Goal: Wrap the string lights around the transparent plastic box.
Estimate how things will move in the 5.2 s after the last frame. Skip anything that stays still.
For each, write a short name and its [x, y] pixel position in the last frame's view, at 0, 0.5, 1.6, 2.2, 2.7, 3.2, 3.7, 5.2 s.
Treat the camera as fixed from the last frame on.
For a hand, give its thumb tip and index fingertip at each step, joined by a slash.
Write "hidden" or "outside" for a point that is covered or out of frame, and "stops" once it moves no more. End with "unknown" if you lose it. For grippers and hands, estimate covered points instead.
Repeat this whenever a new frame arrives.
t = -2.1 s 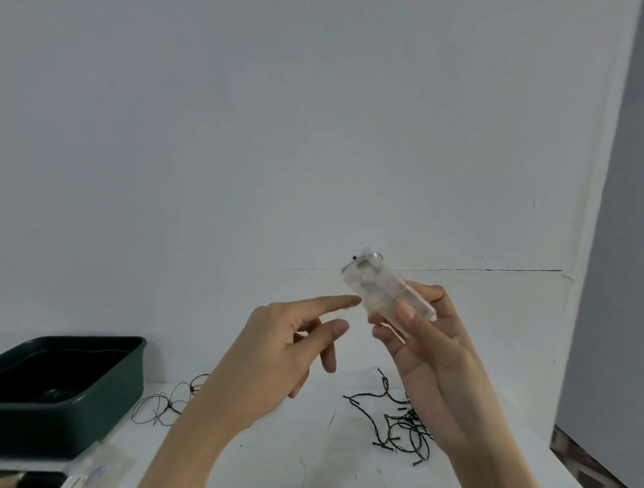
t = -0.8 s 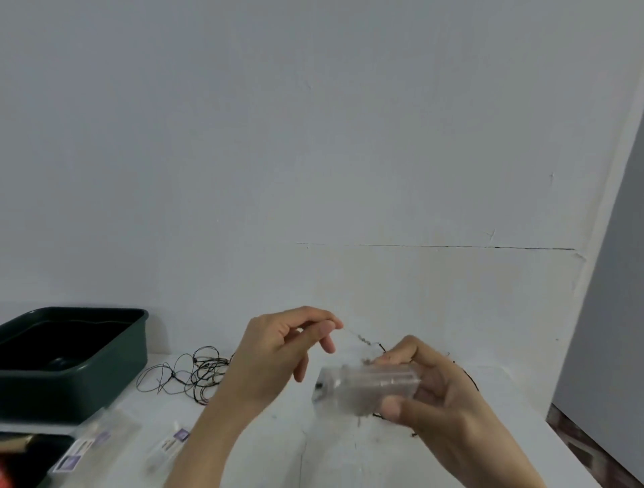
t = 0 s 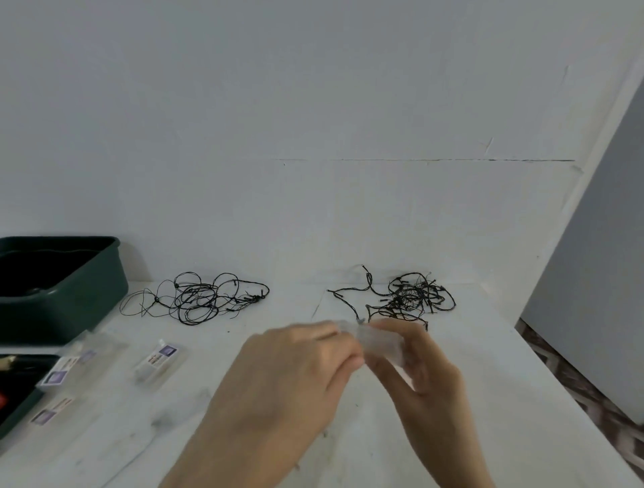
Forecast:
clear battery box with string lights: [370, 340] [361, 347] [365, 341] [349, 343] [324, 404] [321, 342] [290, 367] [147, 375]
clear plastic package with purple label: [55, 421] [55, 421] [55, 421] [55, 421] [55, 421] [55, 421] [55, 421] [26, 414]
left hand: [363, 361]/[353, 370] [332, 351]/[348, 373] [352, 368]/[362, 366] [337, 386]/[337, 400] [325, 365]/[327, 371] [320, 375]/[343, 355] [303, 376]/[307, 365] [92, 409]/[67, 386]
right hand: [361, 356]/[369, 333] [386, 383]/[361, 341] [373, 359]/[381, 336] [353, 359]/[355, 339] [340, 416]/[325, 368] [342, 364]/[332, 336] [294, 362]/[286, 359] [139, 381]/[154, 383]

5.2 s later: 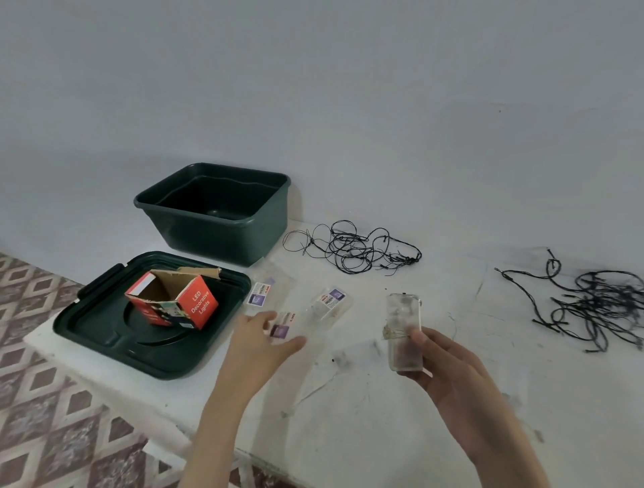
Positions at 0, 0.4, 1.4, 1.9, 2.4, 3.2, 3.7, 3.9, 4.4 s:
clear battery box with string lights: [404, 332] [485, 303] [532, 304] [560, 305] [538, 314] [505, 329] [513, 321] [500, 314] [469, 313]
clear plastic package with purple label: [287, 332] [410, 288] [469, 295] [510, 300] [567, 301] [626, 320] [633, 314] [601, 305] [572, 302]
left hand: [308, 335]/[279, 307] [440, 304]/[380, 247] unknown
right hand: [426, 343]/[389, 336] [514, 319]/[446, 296] unknown

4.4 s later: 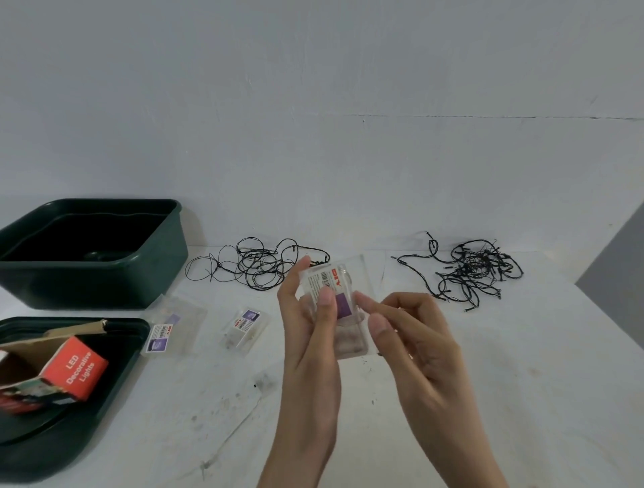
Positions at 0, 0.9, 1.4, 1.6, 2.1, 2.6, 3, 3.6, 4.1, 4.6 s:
clear battery box with string lights: [342, 312] [343, 321] [335, 319] [338, 319] [335, 316] [333, 315] [327, 312] [330, 315] [333, 309] [352, 318]
clear plastic package with purple label: [337, 305] [343, 315] [334, 313] [338, 312] [335, 308] [332, 308] [328, 307] [328, 308] [331, 306] [348, 316]
left hand: [340, 282]/[325, 249] [360, 297]/[331, 265] [338, 299]/[323, 267] [341, 294]/[320, 264] [337, 293]/[316, 261] [338, 295]/[312, 257] [340, 296]/[308, 255] [336, 295]/[311, 253] [326, 293]/[307, 256] [347, 333]/[320, 276]
right hand: [374, 321]/[348, 292] [397, 322]/[408, 287] [381, 341]/[356, 332] [387, 329]/[385, 277] [382, 321]/[374, 292] [383, 319]/[373, 288] [376, 332]/[359, 297] [360, 338]/[350, 277] [320, 357]/[353, 272] [352, 358]/[358, 290]

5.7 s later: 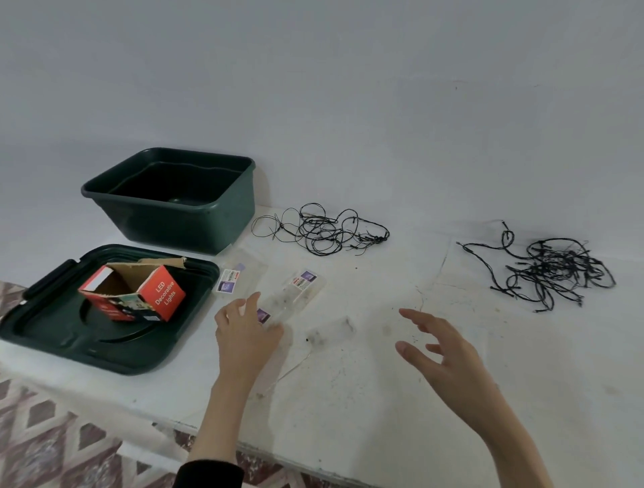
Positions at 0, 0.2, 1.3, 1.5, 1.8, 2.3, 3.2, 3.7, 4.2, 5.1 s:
clear battery box with string lights: [477, 360] [477, 360] [497, 335] [510, 308] [530, 310] [495, 290] [524, 364] [608, 308] outside outside
left hand: [277, 321]/[256, 291] [321, 307]/[308, 276] [465, 338]/[462, 336] [516, 365]/[488, 347] [467, 333]/[461, 314] [474, 323]/[483, 307] [494, 347]/[506, 346] [552, 356]/[564, 337] [612, 374]/[636, 365] [612, 324]/outside
right hand: [397, 343]/[395, 311] [460, 328]/[460, 306] [491, 314]/[496, 292] [495, 303]/[508, 290] [517, 294]/[532, 315] [492, 303]/[490, 297] [524, 374]/[505, 353] [587, 319]/[584, 302] [628, 311]/[635, 291] outside

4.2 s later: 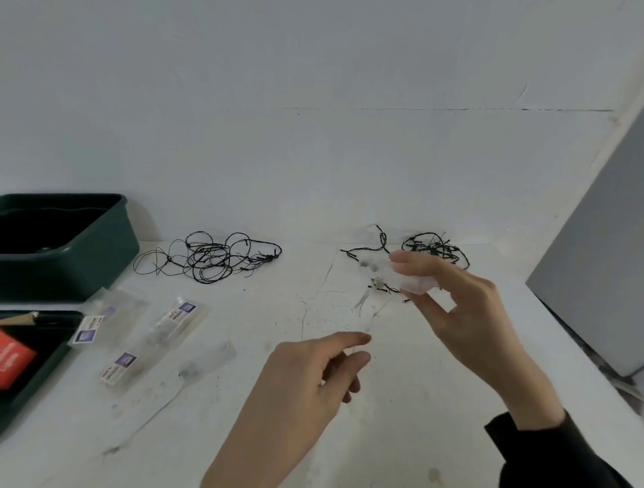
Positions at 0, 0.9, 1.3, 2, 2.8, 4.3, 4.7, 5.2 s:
clear battery box with string lights: [394, 273] [361, 234] [355, 238] [351, 243] [329, 257] [375, 23] outside [338, 117]
left hand: [368, 348]/[383, 336] [361, 305]/[379, 279] [347, 305]/[363, 297] [323, 303]/[337, 290] [309, 200]/[321, 218] [299, 58]/[317, 53] [338, 94]/[363, 91] [322, 28]/[333, 49]
right hand: [402, 290]/[395, 272] [376, 254]/[379, 217] [363, 253]/[353, 226] [366, 243]/[351, 228] [345, 257]/[319, 231] [400, 25]/outside outside [367, 126]/[328, 79]

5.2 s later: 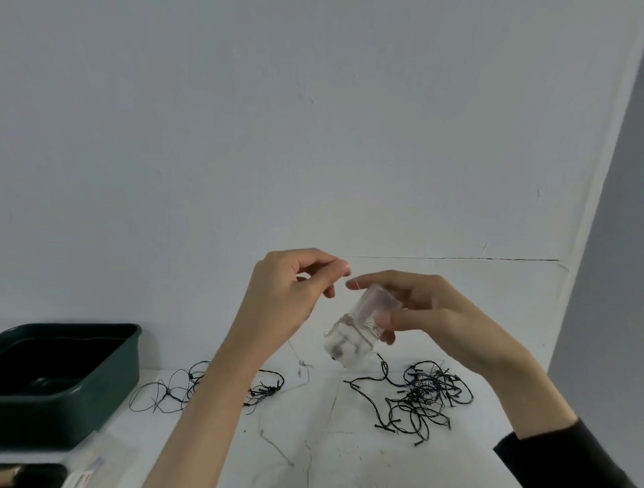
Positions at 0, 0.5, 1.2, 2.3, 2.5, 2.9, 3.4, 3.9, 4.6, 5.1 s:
clear battery box with string lights: [361, 326] [375, 276] [372, 286] [385, 285] [385, 285] [379, 285] [373, 352] [402, 239] [350, 296] [425, 238]
left hand: [346, 261]/[354, 273] [364, 326]/[385, 323] [350, 313]/[352, 323] [361, 363]/[376, 368] [355, 368]/[374, 370] [342, 324]/[342, 348] [315, 287]/[318, 299] [347, 329]/[371, 339] [319, 244]/[330, 258] [328, 302]/[335, 315]
right hand: [378, 321]/[349, 289] [392, 290]/[385, 269] [399, 301]/[374, 286] [385, 301]/[403, 280] [387, 296]/[389, 280] [404, 297]/[382, 281] [396, 362]/[382, 326] [404, 256]/[427, 242] [362, 319]/[381, 290] [421, 257]/[449, 252]

